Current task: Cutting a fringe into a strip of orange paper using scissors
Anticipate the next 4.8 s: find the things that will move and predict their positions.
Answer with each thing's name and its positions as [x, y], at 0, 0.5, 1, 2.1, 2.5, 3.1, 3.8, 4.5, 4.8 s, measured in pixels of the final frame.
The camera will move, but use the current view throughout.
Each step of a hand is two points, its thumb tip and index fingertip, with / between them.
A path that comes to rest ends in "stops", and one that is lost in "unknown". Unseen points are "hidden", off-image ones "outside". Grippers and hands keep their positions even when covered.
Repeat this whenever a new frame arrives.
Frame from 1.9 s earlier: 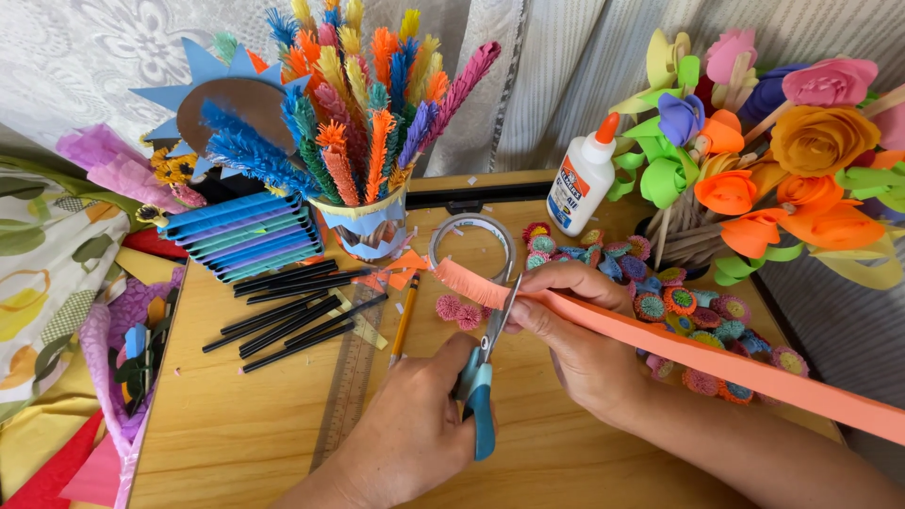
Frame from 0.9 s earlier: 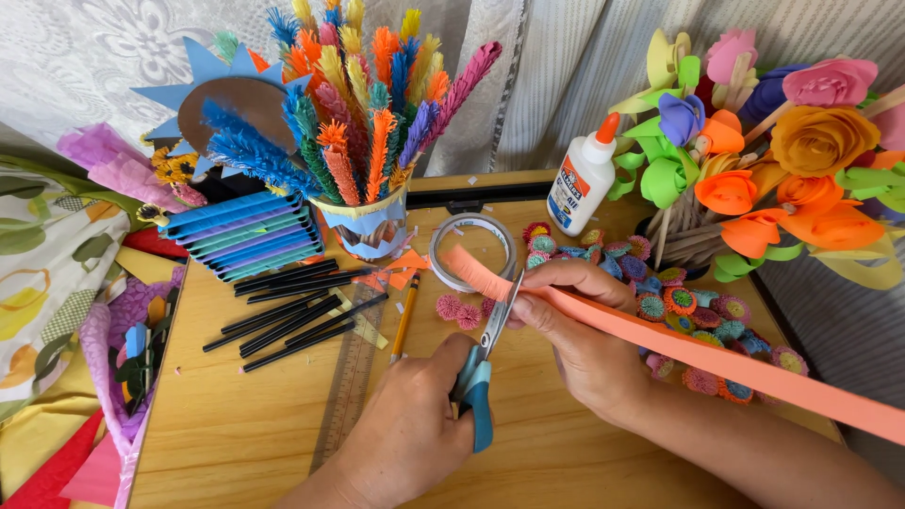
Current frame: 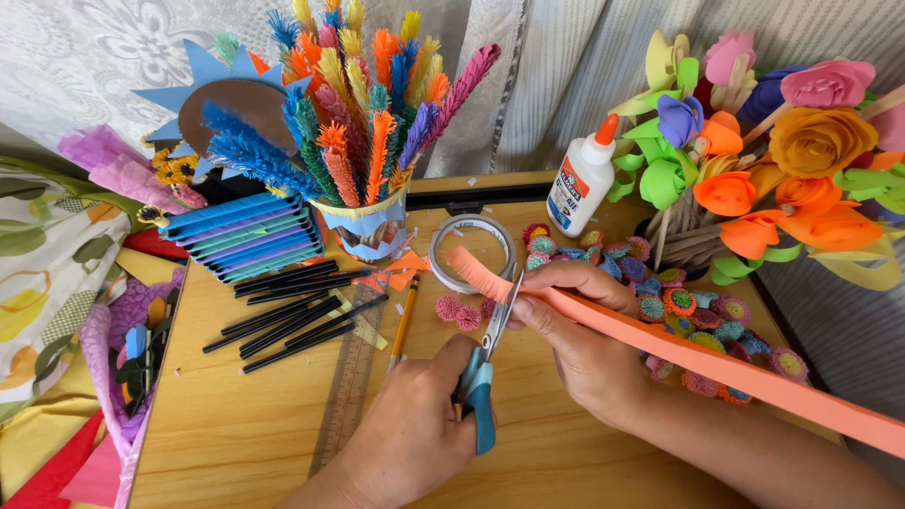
blue-handled scissors: [482, 358] [481, 357] [478, 353] [483, 360] [483, 358] [483, 361] [469, 426] [469, 441] [470, 443]
long orange paper strip: [665, 344] [665, 347] [666, 347] [667, 348] [667, 348] [666, 343] [674, 296] [670, 297] [665, 337]
left hand: [472, 414]/[470, 389] [462, 411]/[471, 384] [454, 408]/[467, 370] [471, 413]/[473, 386] [472, 411]/[472, 384] [483, 412]/[472, 396] [425, 446]/[426, 420] [429, 467]/[423, 450] [427, 335]/[405, 350]
right hand: [521, 305]/[527, 285] [519, 306]/[525, 288] [519, 305]/[528, 287] [517, 310]/[524, 288] [516, 309]/[525, 287] [518, 307]/[524, 287] [549, 270]/[547, 254] [534, 302]/[535, 285] [509, 332]/[510, 311]

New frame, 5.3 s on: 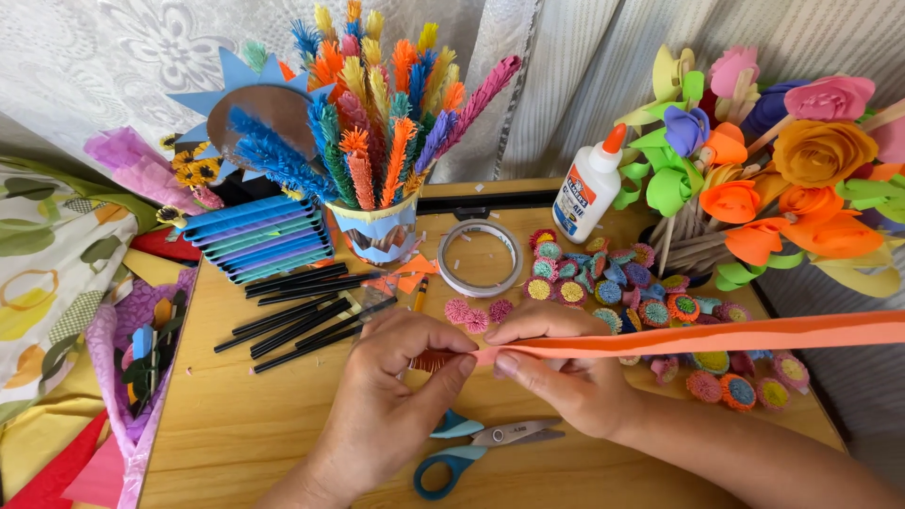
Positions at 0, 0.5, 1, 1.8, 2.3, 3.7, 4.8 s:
blue-handled scissors: [478, 441] [478, 441] [478, 441] [478, 441] [478, 441] [486, 360] [491, 362]
long orange paper strip: [665, 341] [660, 338] [659, 337] [673, 336] [683, 312] [679, 329] [664, 335]
left hand: [472, 356]/[472, 356] [480, 356]/[476, 357] [474, 352]/[472, 359] [478, 369]/[470, 341] [441, 457]/[447, 426] [487, 415]/[470, 382] [500, 415]/[480, 376]
right hand: [500, 356]/[488, 340] [494, 356]/[482, 348] [520, 347]/[493, 339] [516, 308]/[510, 302] [553, 271]/[538, 261] [551, 290]/[552, 272] [530, 311]/[535, 297]

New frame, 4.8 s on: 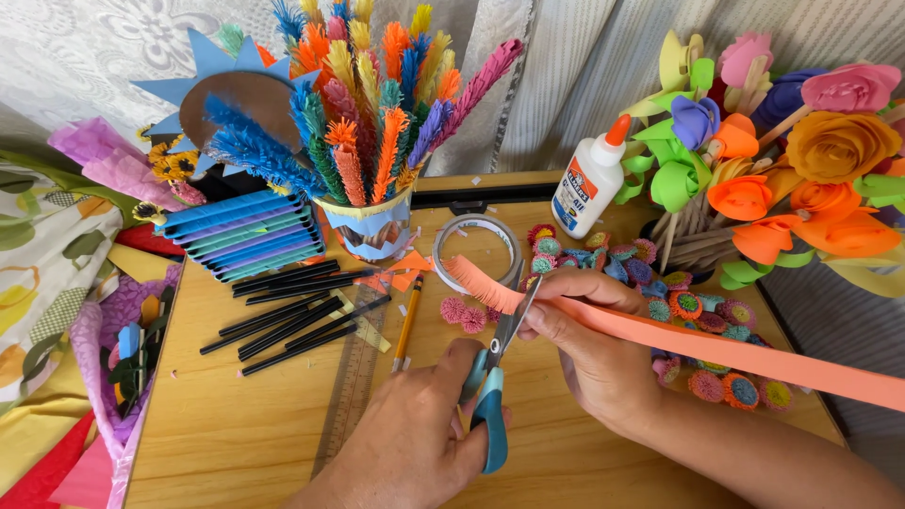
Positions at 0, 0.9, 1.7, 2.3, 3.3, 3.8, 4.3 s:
left hand: [500, 418]/[479, 378] [504, 423]/[481, 393] [494, 422]/[482, 393] [476, 419]/[471, 395] [476, 412]/[472, 391] [469, 414]/[476, 388] [476, 413]/[469, 387]

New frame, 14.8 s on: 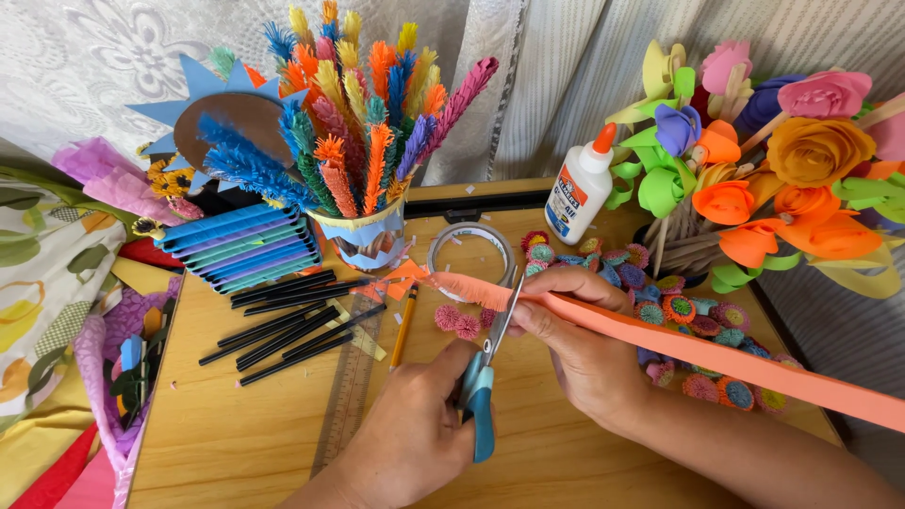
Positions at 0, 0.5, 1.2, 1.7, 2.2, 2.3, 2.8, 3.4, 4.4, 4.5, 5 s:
left hand: [466, 417]/[473, 396] [462, 419]/[471, 393] [466, 420]/[474, 391] [474, 423]/[478, 398] [478, 420]/[478, 397] [467, 420]/[475, 396] [465, 418]/[478, 385] [474, 422]/[481, 389] [485, 423]/[485, 390] [488, 424]/[486, 393] [478, 423]/[482, 392]

